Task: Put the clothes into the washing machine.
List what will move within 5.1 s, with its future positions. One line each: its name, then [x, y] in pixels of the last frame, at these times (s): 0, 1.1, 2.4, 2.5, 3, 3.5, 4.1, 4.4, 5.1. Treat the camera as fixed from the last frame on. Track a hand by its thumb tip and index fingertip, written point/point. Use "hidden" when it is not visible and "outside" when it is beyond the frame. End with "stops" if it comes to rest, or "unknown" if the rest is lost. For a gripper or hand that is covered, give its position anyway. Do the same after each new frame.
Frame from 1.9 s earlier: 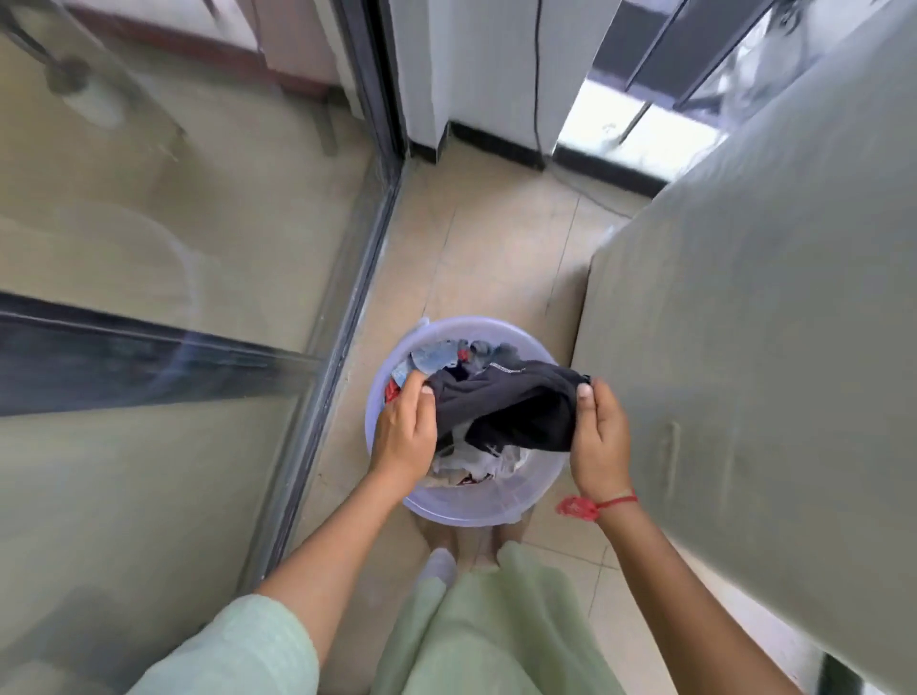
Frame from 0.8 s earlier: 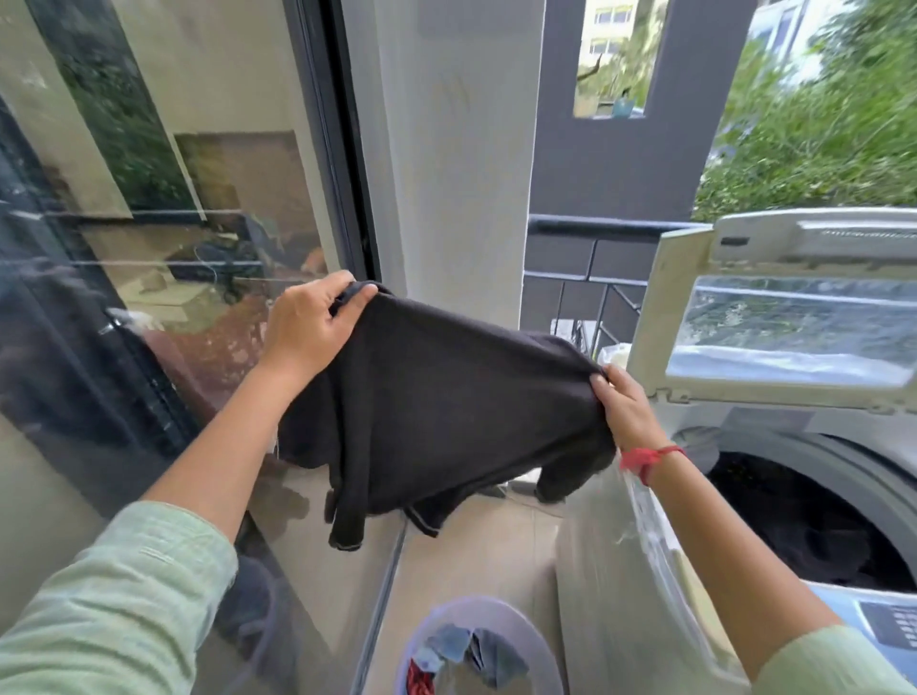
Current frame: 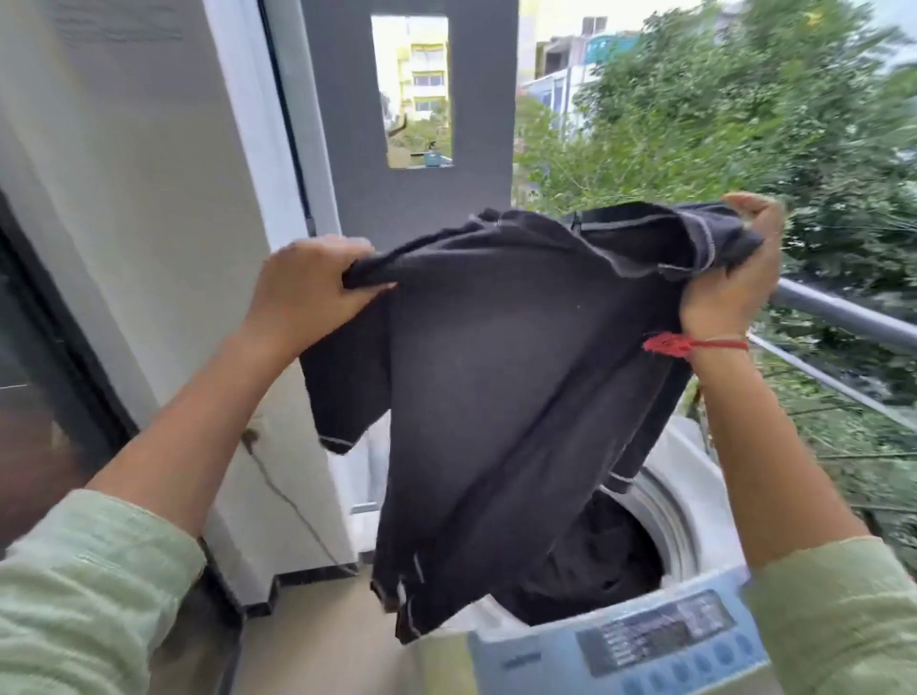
black printed T-shirt: [516, 387] [578, 566] [560, 566] stops
left hand: [393, 280]/[371, 277] [548, 580]/[524, 588] [471, 492]/[463, 484] [342, 573]/[342, 572] outside outside outside outside outside
right hand: [724, 223]/[738, 200] [647, 586]/[634, 575] [529, 506]/[522, 489] [428, 565]/[423, 545] outside outside outside outside outside

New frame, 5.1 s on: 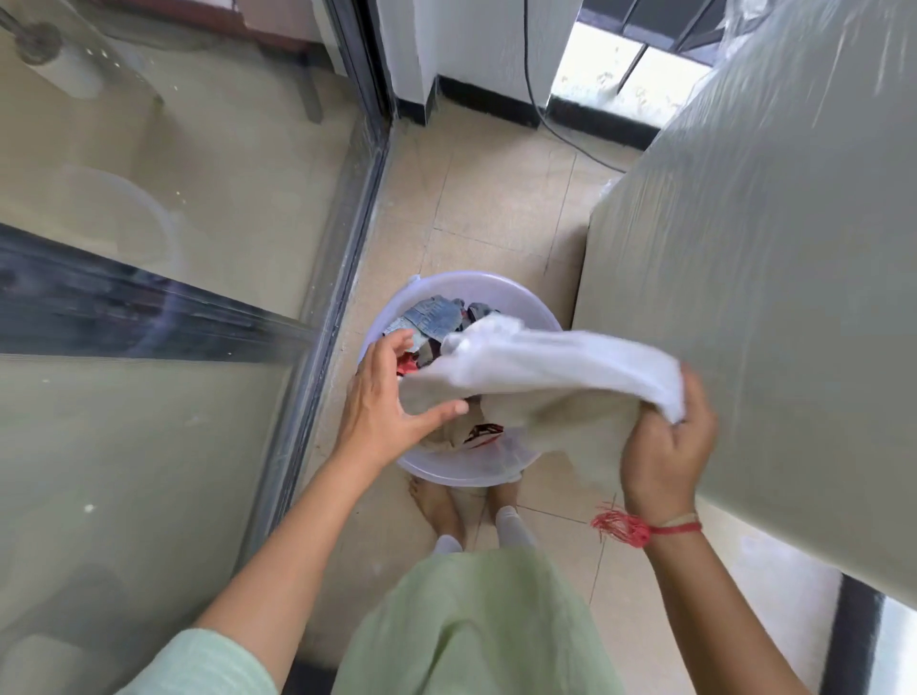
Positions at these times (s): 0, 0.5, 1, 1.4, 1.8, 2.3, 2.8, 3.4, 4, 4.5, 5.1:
white garment: [552, 384] [540, 340] [559, 372] hidden hidden hidden hidden hidden outside outside hidden
beige cloth: [456, 430] [455, 419] [452, 425] hidden hidden hidden hidden hidden outside outside hidden
left hand: [449, 392]/[413, 346] [423, 430]/[429, 429] [401, 364]/[414, 349] unknown
right hand: [648, 388]/[636, 359] [548, 413]/[541, 400] [634, 385]/[615, 347] unknown

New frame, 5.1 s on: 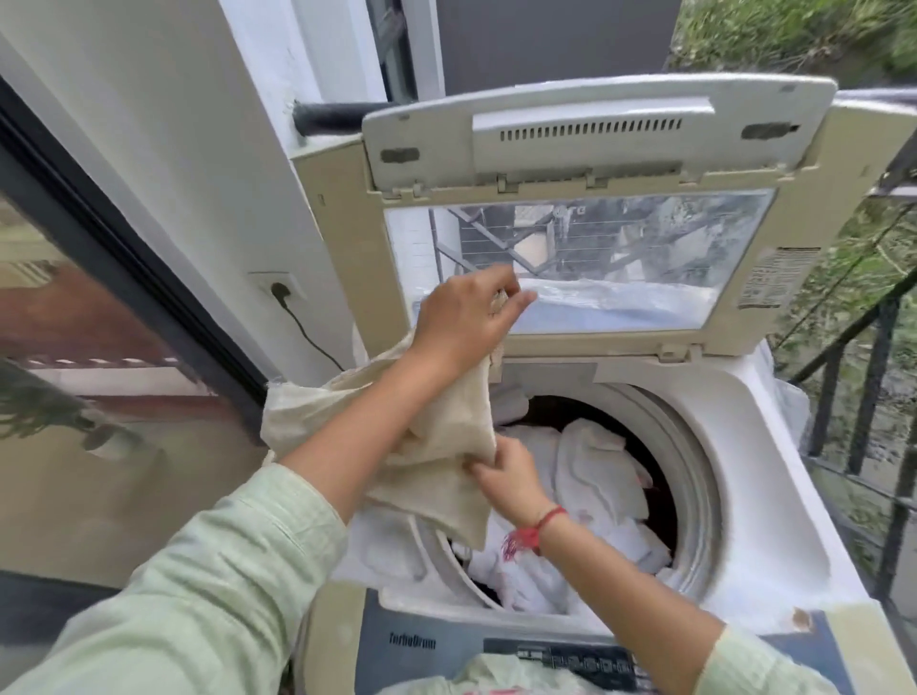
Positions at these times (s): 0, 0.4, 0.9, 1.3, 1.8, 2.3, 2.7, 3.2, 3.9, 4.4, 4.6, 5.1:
beige cloth: [415, 444] [499, 408] [535, 471] [570, 393] [553, 513] [540, 534] [540, 534] [542, 508] stops
brown checked cloth: [262, 610] [262, 610] [262, 610] [262, 610] [262, 610] [262, 610] [262, 610] [262, 610] [262, 610] [262, 610] [273, 581] [298, 576]
left hand: [532, 290]/[510, 300] [498, 389]/[478, 348] [457, 478]/[463, 452] [478, 399]/[500, 385] [514, 508]/[507, 455] [503, 558]/[504, 487] [515, 553]/[504, 498] [375, 443]/[382, 422] outside [209, 646]/[199, 633] [231, 621]/[204, 612] [248, 595]/[241, 586]
right hand: [461, 463]/[459, 455] [656, 358]/[636, 333] [676, 482]/[680, 480] [674, 409]/[634, 383] [574, 517]/[562, 438] [575, 543]/[560, 477] [579, 560]/[558, 486] [469, 499]/[472, 465] outside/[187, 662] [273, 623]/[289, 582] [277, 613]/[323, 564] [343, 552]/[327, 553]

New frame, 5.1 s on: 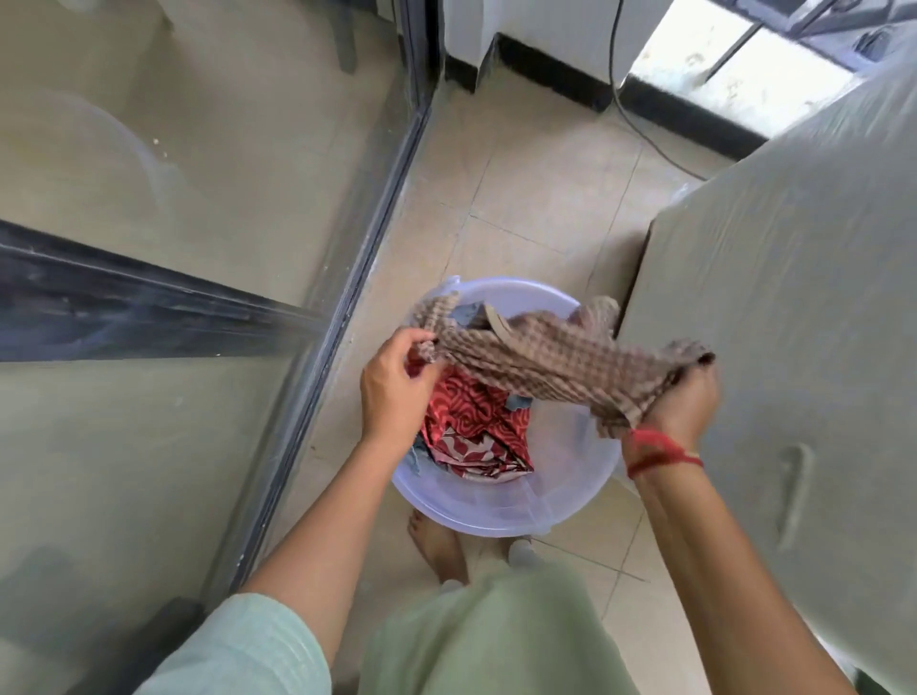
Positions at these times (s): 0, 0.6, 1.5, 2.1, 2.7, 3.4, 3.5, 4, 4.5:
brown checked cloth: [566, 365] [810, 592] [657, 560] outside hidden hidden hidden hidden outside
red leaf-patterned cloth: [476, 427] [476, 427] [473, 423] [486, 459] [518, 409] stops
left hand: [447, 361]/[434, 341] [446, 485]/[443, 483] [407, 434]/[429, 418] [437, 491]/[452, 494] unknown
right hand: [667, 352]/[663, 351] [860, 456]/[867, 505] [703, 519]/[677, 507] outside/[862, 636] unknown

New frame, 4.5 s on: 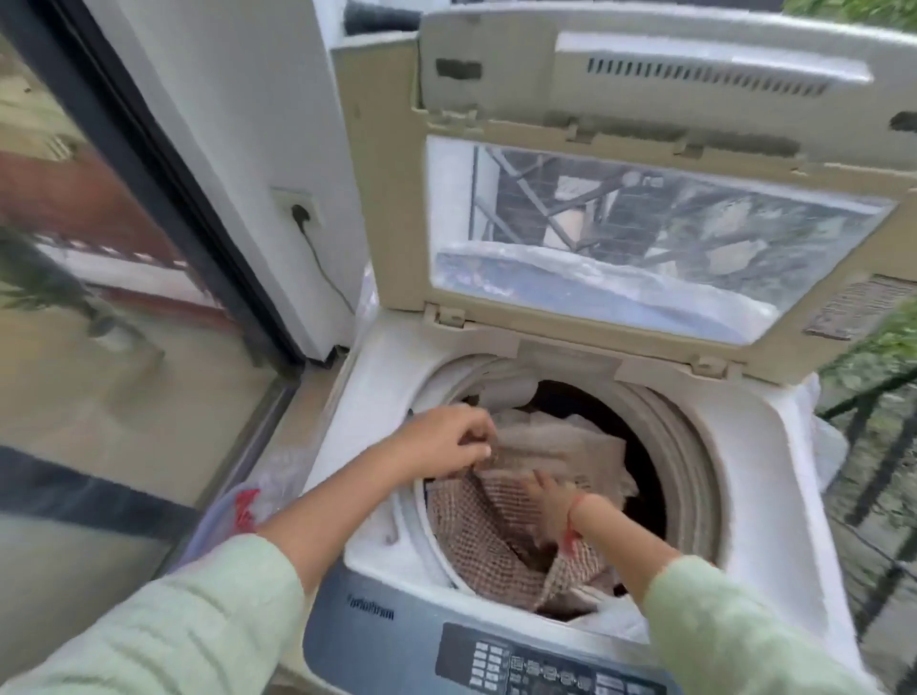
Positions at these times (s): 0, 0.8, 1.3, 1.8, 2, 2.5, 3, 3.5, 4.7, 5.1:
brown checked cloth: [509, 537] [436, 536] stops
red leaf-patterned cloth: [246, 509] [246, 509] [246, 509] [310, 550] [295, 539] [200, 519] [87, 524] [42, 539] [76, 601] outside
left hand: [490, 449]/[494, 432] [101, 581]/[100, 575] [139, 581]/[145, 572] [206, 623]/[213, 579] [209, 625]/[212, 570] [182, 605]/[194, 550] [61, 502]/[86, 471] outside [115, 493]/[132, 493] outside
right hand: [548, 555]/[528, 486] [93, 528]/[100, 488] [214, 570]/[264, 529] [287, 601]/[317, 583] [296, 579]/[306, 571] [213, 535]/[221, 530] [49, 465]/[52, 467] [86, 452]/[107, 445] outside [61, 512]/[102, 448]

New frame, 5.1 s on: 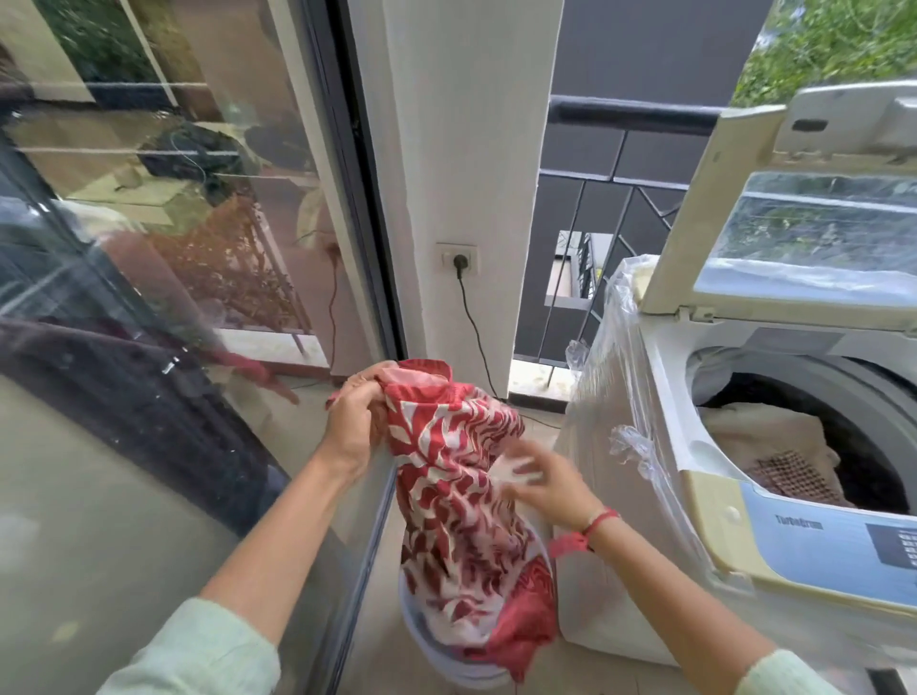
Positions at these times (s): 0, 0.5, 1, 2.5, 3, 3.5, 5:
red leaf-patterned cloth: [461, 509] [408, 519] [500, 393] [624, 343] [416, 376] [625, 268] [676, 440]
left hand: [394, 389]/[421, 398] [304, 377]/[317, 399] [414, 383]/[410, 356] outside/[639, 68] outside/[143, 6] [502, 218]/[479, 149] [582, 499]/[538, 425]
right hand: [497, 487]/[505, 434] [507, 397]/[495, 394] [622, 165]/[616, 127] [649, 343]/[648, 333] [532, 392]/[536, 408] outside [644, 473]/[602, 400]

